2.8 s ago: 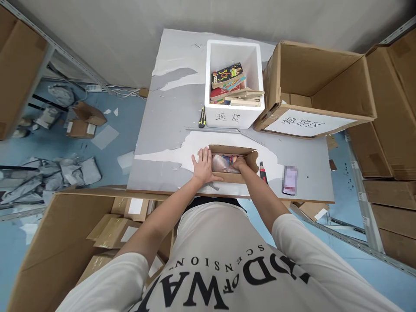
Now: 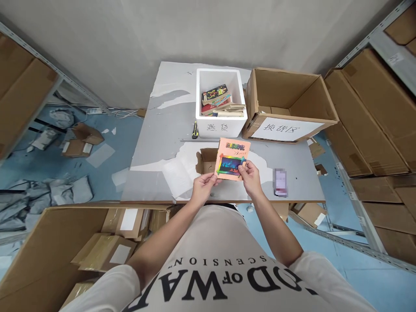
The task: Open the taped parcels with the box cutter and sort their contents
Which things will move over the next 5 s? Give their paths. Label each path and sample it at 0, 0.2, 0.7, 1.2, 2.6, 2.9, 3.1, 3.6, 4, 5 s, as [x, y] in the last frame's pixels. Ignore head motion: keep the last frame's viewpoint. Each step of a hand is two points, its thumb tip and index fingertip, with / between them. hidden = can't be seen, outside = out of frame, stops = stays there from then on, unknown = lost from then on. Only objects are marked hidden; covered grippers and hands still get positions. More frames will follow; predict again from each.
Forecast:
orange booklet with colorful cover: [232, 159] [230, 163] [230, 170] [223, 155] [225, 161] [225, 157] [227, 152] [231, 163] [230, 163] [232, 107]
left hand: [217, 176]/[219, 173] [214, 177]/[215, 175] [210, 180]/[208, 176] [217, 176]/[216, 175] [218, 176]/[212, 170] [222, 177]/[220, 173] [222, 176]/[221, 174] [224, 182]/[222, 186] [223, 180]/[222, 184] [191, 188]/[181, 180]
right hand: [239, 166]/[238, 165] [249, 160]/[244, 153] [247, 157]/[241, 158] [238, 140]/[236, 141] [230, 147]/[229, 146] [228, 139]/[226, 138] [226, 134]/[225, 133] [230, 144]/[229, 144] [232, 147]/[229, 144] [240, 102]/[243, 101]

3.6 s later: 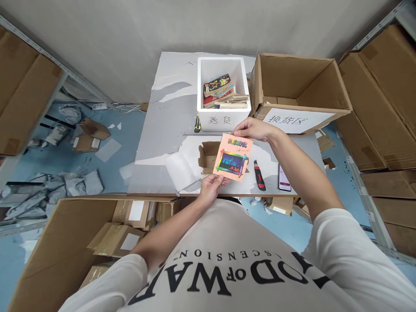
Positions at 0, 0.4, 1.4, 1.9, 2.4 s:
open brown cardboard parcel: [209, 157] [209, 157] [209, 157] [222, 156] [225, 149]
orange booklet with colorful cover: [233, 157] [232, 157] [235, 98] stops
left hand: [224, 176]/[224, 180] [224, 174]/[223, 179] [194, 182]/[184, 174] [201, 177]/[196, 169] [207, 179]/[206, 165]
right hand: [231, 137]/[231, 138] [233, 140]/[231, 137] [243, 92]/[247, 91] [238, 175]/[239, 169] [236, 173]/[239, 168]

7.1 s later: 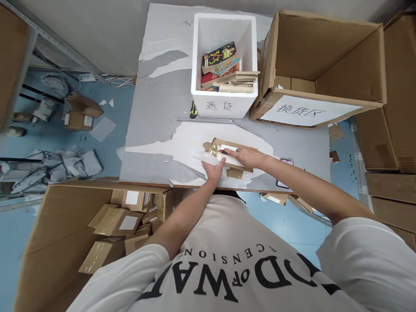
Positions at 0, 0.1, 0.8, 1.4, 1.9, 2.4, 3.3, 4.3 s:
open brown cardboard parcel: [229, 158] [230, 157] [232, 158] [231, 158] [231, 164] [297, 238] hidden hidden
white foam wrapping sleeve: [204, 162] [204, 161] [208, 162] [206, 162] [209, 170] [259, 220] hidden hidden
red and black box cutter: [231, 153] [232, 154] [268, 164] [263, 160] [258, 164] stops
left hand: [224, 158]/[208, 153] [224, 158]/[207, 154] [223, 157]/[207, 155] [222, 159]/[206, 155] [218, 166]/[212, 161] [271, 218]/[270, 210] [178, 182]/[170, 170] [87, 299]/[84, 289]
right hand: [239, 159]/[224, 150] [241, 162]/[227, 152] [278, 169]/[263, 161] [265, 170]/[266, 159] [250, 184]/[255, 166] [306, 249]/[308, 242] [224, 157]/[224, 143] [98, 239]/[97, 224]

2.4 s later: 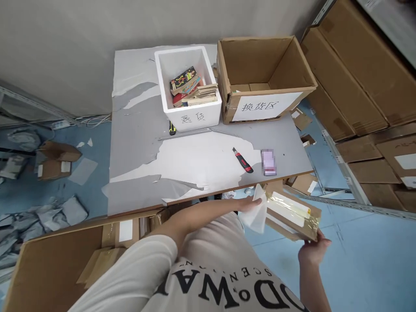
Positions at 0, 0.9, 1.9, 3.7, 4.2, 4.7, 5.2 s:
taped brown parcel with white labels: [113, 265] [113, 265] [113, 265] outside outside [122, 260] [195, 180]
left hand: [264, 204]/[264, 198] [168, 194]/[158, 185] outside outside unknown
right hand: [302, 222]/[302, 216] [206, 158]/[204, 148] [90, 283]/[88, 267] outside outside [134, 290]/[134, 241] [210, 196]/[209, 173]

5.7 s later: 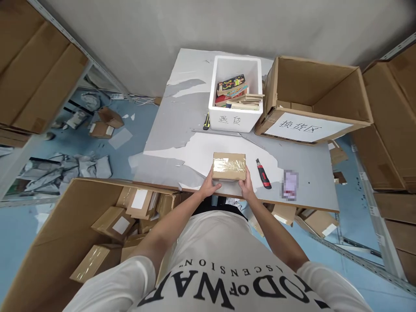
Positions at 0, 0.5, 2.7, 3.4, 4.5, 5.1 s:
right hand: [240, 181]/[242, 165] [239, 182]/[246, 166] [252, 176]/[241, 174] [243, 180]/[244, 177] [237, 186]/[239, 174] [245, 181]/[242, 175]

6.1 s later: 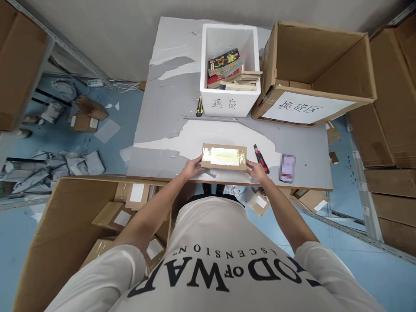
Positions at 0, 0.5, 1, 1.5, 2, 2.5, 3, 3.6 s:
red and black box cutter: [261, 159] [261, 159] [261, 159] [261, 159] [261, 159] [261, 159] [261, 159] [258, 142]
left hand: [207, 171]/[205, 156] [203, 165]/[201, 153] [203, 160]/[203, 153] [204, 158]/[204, 152] [204, 170]/[204, 162] [204, 155]/[203, 162] [203, 155]/[204, 158] [222, 178]/[223, 163]
right hand: [242, 171]/[241, 159] [241, 167]/[239, 160] [242, 156]/[239, 157] [239, 162]/[239, 156] [237, 174]/[236, 166] [243, 157]/[242, 162] [244, 157]/[241, 159] [259, 151]/[263, 142]

